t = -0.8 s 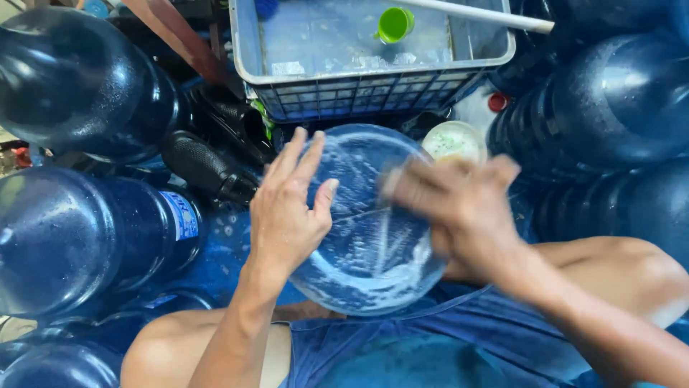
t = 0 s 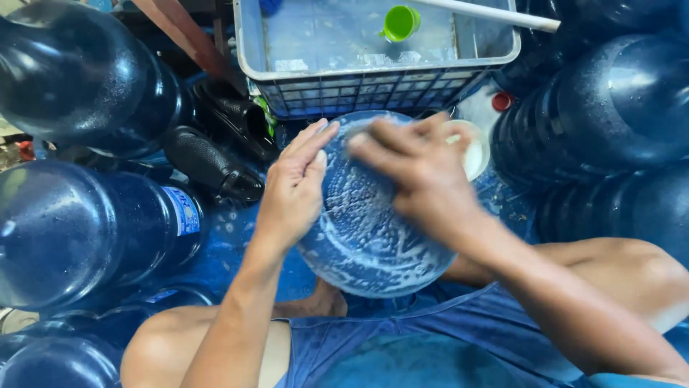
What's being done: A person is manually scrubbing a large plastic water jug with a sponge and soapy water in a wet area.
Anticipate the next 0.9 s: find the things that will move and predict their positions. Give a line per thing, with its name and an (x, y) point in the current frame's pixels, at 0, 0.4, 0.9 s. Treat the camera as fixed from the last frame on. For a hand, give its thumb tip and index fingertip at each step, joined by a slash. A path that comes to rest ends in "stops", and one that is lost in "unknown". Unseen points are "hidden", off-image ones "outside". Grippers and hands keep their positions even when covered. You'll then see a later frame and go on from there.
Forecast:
soapy blue water jug: (371, 205) (340, 200) (295, 187)
small gray scrubbing sponge: (358, 143) (405, 140) (367, 239)
left hand: (320, 158)/(334, 127) (274, 158)/(296, 114) (320, 152)/(286, 110)
right hand: (397, 185)/(351, 152) (425, 193)/(400, 155) (381, 252)/(373, 230)

